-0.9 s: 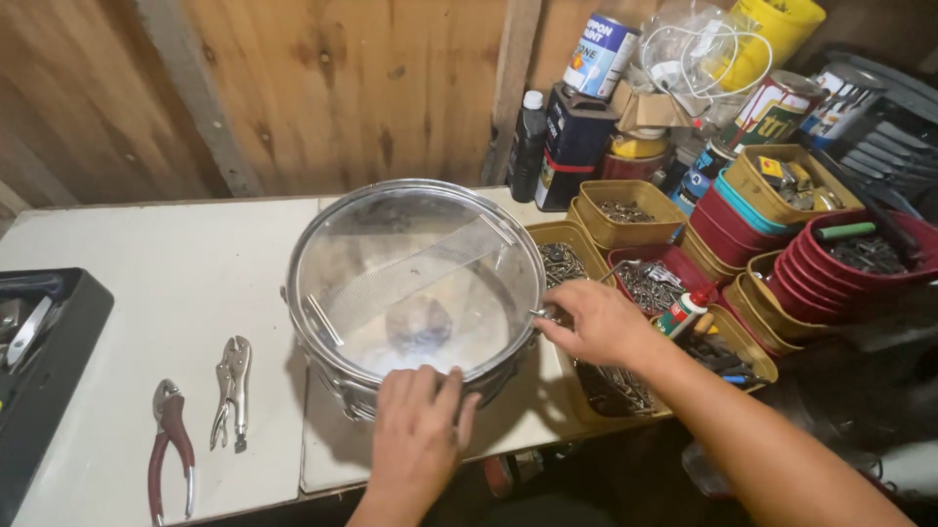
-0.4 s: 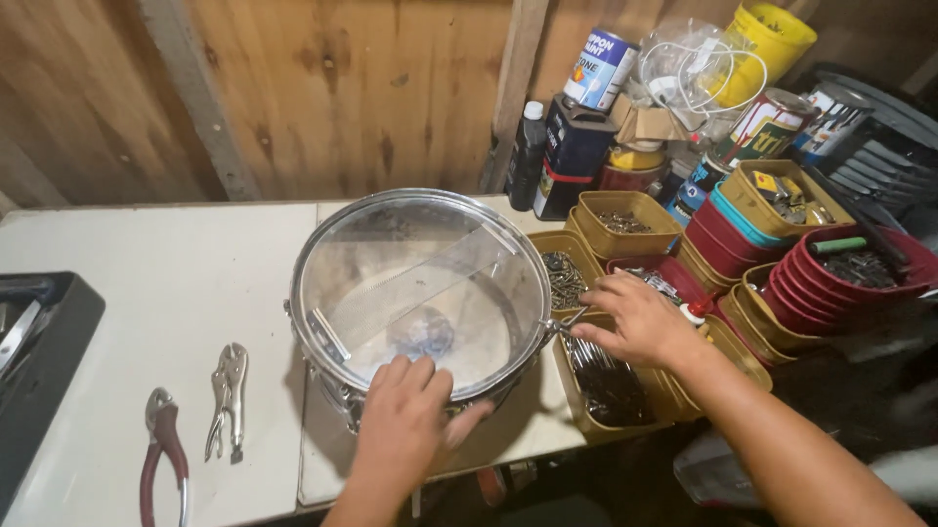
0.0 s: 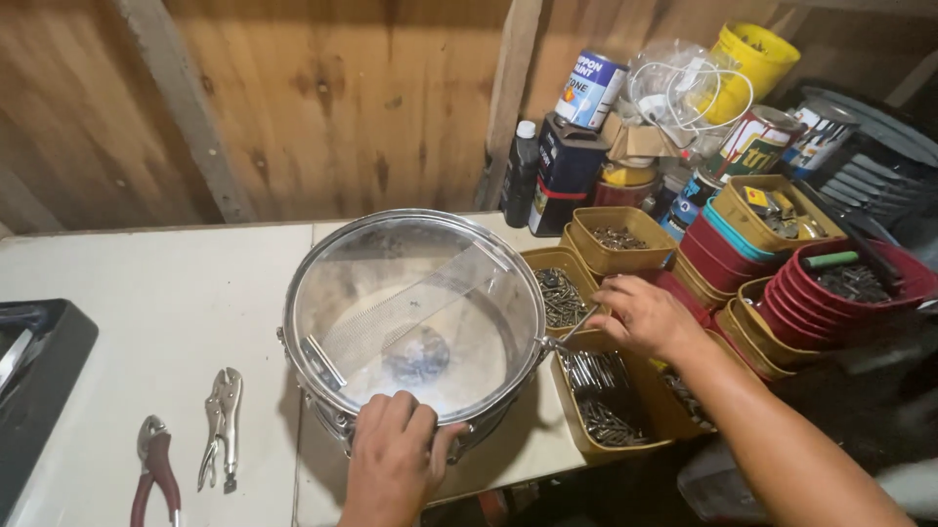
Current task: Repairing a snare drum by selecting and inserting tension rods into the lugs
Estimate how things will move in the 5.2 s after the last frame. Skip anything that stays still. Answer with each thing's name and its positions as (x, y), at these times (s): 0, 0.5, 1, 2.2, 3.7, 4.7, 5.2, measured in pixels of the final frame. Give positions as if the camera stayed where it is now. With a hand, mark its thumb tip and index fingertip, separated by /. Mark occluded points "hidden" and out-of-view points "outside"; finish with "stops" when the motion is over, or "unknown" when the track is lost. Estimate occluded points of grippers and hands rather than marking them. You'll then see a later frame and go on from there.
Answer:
slim metal tuning wrench: (577, 326) (567, 337) (547, 364) (506, 282) (607, 343) (609, 348) (606, 352)
left hand: (464, 421)/(421, 439) (461, 406)/(426, 427) (464, 404)/(428, 428) (465, 410)/(428, 435) (446, 341)/(441, 341) (368, 297)/(389, 284) (481, 433)/(465, 406)
right hand: (591, 327)/(593, 299) (581, 351)/(611, 334) (537, 459)/(530, 425) (454, 234)/(480, 238) (615, 370)/(621, 368) stops

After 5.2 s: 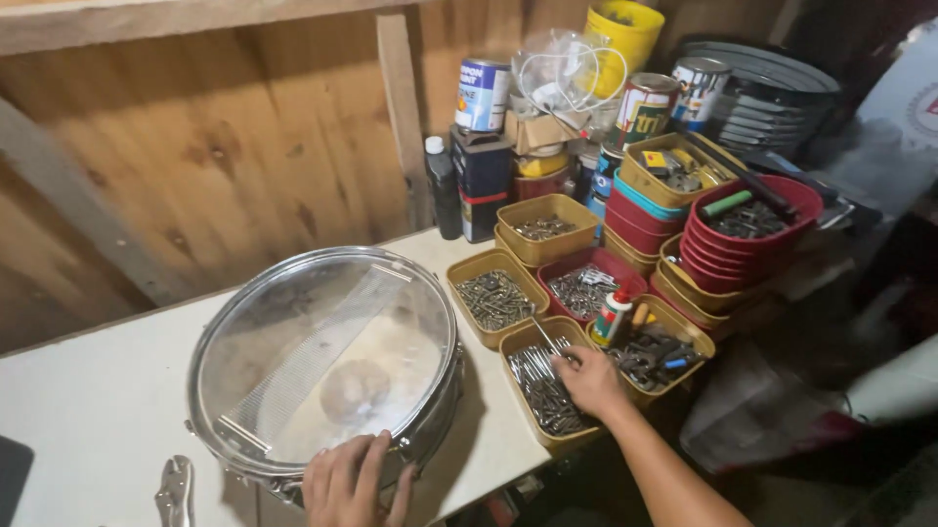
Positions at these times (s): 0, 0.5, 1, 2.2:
chrome snare drum: (327, 373) (328, 371) (347, 389) (260, 353)
left hand: (408, 458)/(386, 436) (375, 454)/(373, 451) (405, 407)/(396, 397) (288, 316)/(267, 288)
right hand: (553, 359)/(560, 353) (545, 376)/(560, 362) (552, 366)/(568, 373) (551, 355)/(562, 362)

